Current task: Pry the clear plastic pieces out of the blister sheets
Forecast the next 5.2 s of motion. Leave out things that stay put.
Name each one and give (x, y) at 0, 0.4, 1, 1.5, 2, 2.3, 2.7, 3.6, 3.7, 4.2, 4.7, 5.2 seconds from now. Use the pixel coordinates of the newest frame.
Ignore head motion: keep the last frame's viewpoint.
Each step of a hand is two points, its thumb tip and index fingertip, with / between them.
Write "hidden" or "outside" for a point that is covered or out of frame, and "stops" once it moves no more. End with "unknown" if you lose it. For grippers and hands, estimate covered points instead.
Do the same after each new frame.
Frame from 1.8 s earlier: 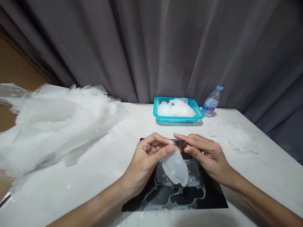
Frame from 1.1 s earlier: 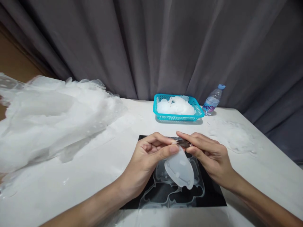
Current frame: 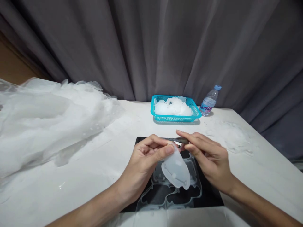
pink-handled thread snips: (183, 141) (186, 129) (187, 131) (188, 131) stops
white flat craft knife: (178, 144) (178, 144) (178, 144) (178, 144) (178, 144) (178, 144) (178, 144) (178, 144) (178, 144) (194, 148) (197, 127) (199, 127)
translucent plastic piece: (176, 168) (176, 162) (178, 157) (174, 147) (172, 149) (173, 148) (173, 148) (236, 109) hidden hidden hidden hidden
left hand: (176, 146)/(171, 149) (176, 145)/(172, 148) (175, 146)/(173, 146) (171, 143)/(169, 142) (169, 148)/(167, 146) (170, 151)/(169, 148) (169, 149)/(167, 147) (175, 173)/(176, 149) (175, 173)/(176, 149) (169, 169)/(173, 145) (165, 165)/(169, 152) (166, 167)/(168, 151)
right hand: (186, 147)/(179, 131) (186, 130)/(180, 123) (187, 131)/(183, 127) (184, 137)/(178, 131) (179, 149)/(175, 145) (181, 150)/(177, 149) (182, 150)/(179, 149) (237, 110)/(242, 114) (233, 114)/(243, 119) (192, 157)/(197, 153) (191, 129)/(192, 132) (189, 127)/(191, 129)

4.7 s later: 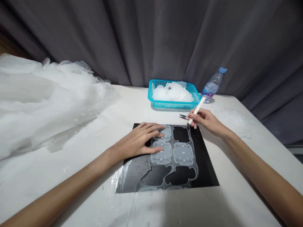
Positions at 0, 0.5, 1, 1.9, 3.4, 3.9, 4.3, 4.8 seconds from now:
white flat craft knife: (197, 110) (200, 110) (181, 144) (177, 147) (179, 154) (184, 145) (207, 114) (187, 137)
clear plastic blister sheet: (172, 162) (172, 162) (172, 162) (172, 162) (172, 162) (172, 161) (164, 156) (164, 158)
translucent plastic piece: (163, 133) (163, 133) (163, 133) (163, 133) (163, 133) (162, 132) (177, 113) (154, 143)
left hand: (162, 151)/(166, 138) (162, 153)/(165, 138) (162, 154)/(162, 135) (162, 152)/(163, 136) (163, 151)/(162, 134) (163, 143)/(155, 148) (158, 132)/(149, 133) (162, 138)/(156, 133)
right hand: (189, 116)/(190, 119) (187, 113)/(189, 116) (168, 143)/(165, 140) (167, 146)/(166, 146) (166, 145)/(160, 141) (171, 131)/(167, 132) (187, 107)/(185, 111) (172, 123)/(165, 127)

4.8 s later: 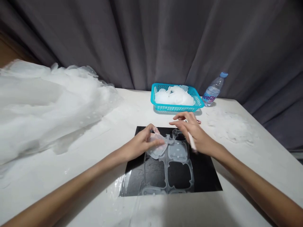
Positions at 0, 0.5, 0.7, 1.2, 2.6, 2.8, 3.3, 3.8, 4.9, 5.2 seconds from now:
white flat craft knife: (191, 140) (175, 140) (177, 141) (186, 126) (196, 134) (196, 133) (198, 128) (208, 90) (202, 147) (200, 150)
clear plastic blister sheet: (167, 161) (167, 162) (167, 163) (167, 160) (167, 161) (167, 161) (167, 165) (164, 161) (168, 167) (168, 167)
translucent plastic piece: (157, 145) (160, 147) (163, 148) (165, 145) (168, 140) (169, 140) (176, 136) (188, 95) hidden hidden
left hand: (165, 140)/(159, 136) (165, 137)/(160, 142) (166, 143)/(164, 148) (167, 138)/(165, 139) (167, 137)/(163, 125) (165, 134)/(164, 127) (171, 161)/(173, 141) (167, 152)/(171, 133) (168, 157)/(175, 149) (165, 161)/(174, 150)
right hand: (175, 126)/(168, 130) (165, 135)/(167, 139) (168, 136)/(170, 139) (176, 119)/(174, 121) (177, 135)/(177, 134) (177, 134)/(177, 133) (179, 129)/(180, 130) (194, 88)/(195, 91) (184, 148)/(183, 147) (182, 150)/(180, 150)

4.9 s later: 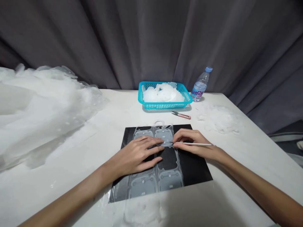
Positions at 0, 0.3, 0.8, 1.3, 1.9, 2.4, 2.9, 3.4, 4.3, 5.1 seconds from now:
white flat craft knife: (192, 144) (190, 146) (190, 148) (189, 149) (197, 147) (192, 149) (193, 155) (189, 156) (189, 156) (192, 153)
translucent plastic piece: (164, 136) (164, 136) (164, 136) (164, 136) (164, 136) (164, 136) (164, 136) (164, 136) (159, 144) (156, 148)
left hand: (160, 158)/(166, 149) (157, 162)/(166, 149) (160, 163)/(167, 149) (160, 159)/(168, 148) (159, 159)/(166, 150) (160, 159)/(167, 150) (160, 157)/(166, 150) (159, 156)/(166, 150) (165, 151)/(165, 155) (162, 137)/(163, 145)
right hand: (175, 146)/(174, 146) (173, 149)/(172, 149) (172, 150)/(170, 150) (173, 150)/(169, 150) (179, 150)/(176, 151) (175, 150)/(172, 151) (176, 150)/(173, 152) (174, 150)/(168, 147) (170, 147)/(166, 148) (168, 155)/(160, 156)

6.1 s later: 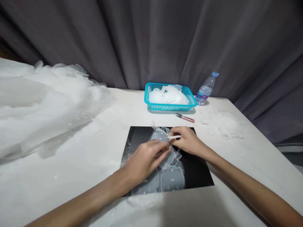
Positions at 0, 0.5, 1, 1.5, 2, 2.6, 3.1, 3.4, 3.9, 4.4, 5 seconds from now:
white flat craft knife: (174, 137) (182, 129) (181, 142) (180, 148) (180, 146) (178, 143) (191, 159) (191, 163) (197, 150) (227, 104) (183, 138)
translucent plastic piece: (168, 158) (162, 145) (161, 149) (163, 152) (160, 149) (162, 158) (162, 149) (162, 147) (172, 140) (212, 108) hidden
left hand: (170, 153)/(168, 159) (162, 140)/(155, 140) (171, 147)/(162, 139) (175, 152)/(170, 147) (172, 147)/(165, 145) (174, 154)/(168, 158) (167, 149)/(168, 150) (164, 150)/(167, 149) (166, 150)/(167, 144) (161, 153)/(162, 138) (156, 161)/(162, 143)
right hand: (171, 140)/(174, 142) (172, 129)/(175, 129) (173, 143)/(165, 138) (172, 144)/(167, 139) (174, 146)/(167, 141) (177, 137)/(177, 139) (173, 150)/(173, 146) (174, 151)/(173, 151) (182, 133)/(184, 134) (218, 105)/(222, 108) (163, 136)/(163, 141)

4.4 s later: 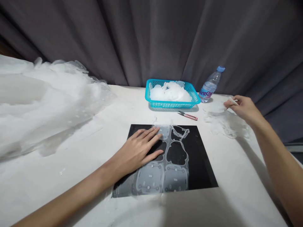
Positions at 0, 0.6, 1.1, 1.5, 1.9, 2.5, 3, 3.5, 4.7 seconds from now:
white flat craft knife: (233, 102) (185, 137) (182, 142) (181, 144) (182, 144) (182, 145) (180, 146) (181, 147) (184, 146)
left hand: (162, 152)/(163, 136) (158, 160)/(163, 142) (159, 159)/(164, 143) (158, 158)/(163, 143) (158, 158)/(164, 142) (154, 152)/(159, 143) (155, 154)/(159, 143) (156, 152)/(160, 142) (153, 151)/(159, 142)
right hand: (223, 102)/(227, 105) (164, 135)/(165, 140) (164, 144)/(163, 144) (164, 144)/(163, 144) (163, 143)/(162, 143) (165, 144)/(163, 144) (163, 145)/(162, 145) (164, 144)/(162, 144) (168, 145)/(165, 145)

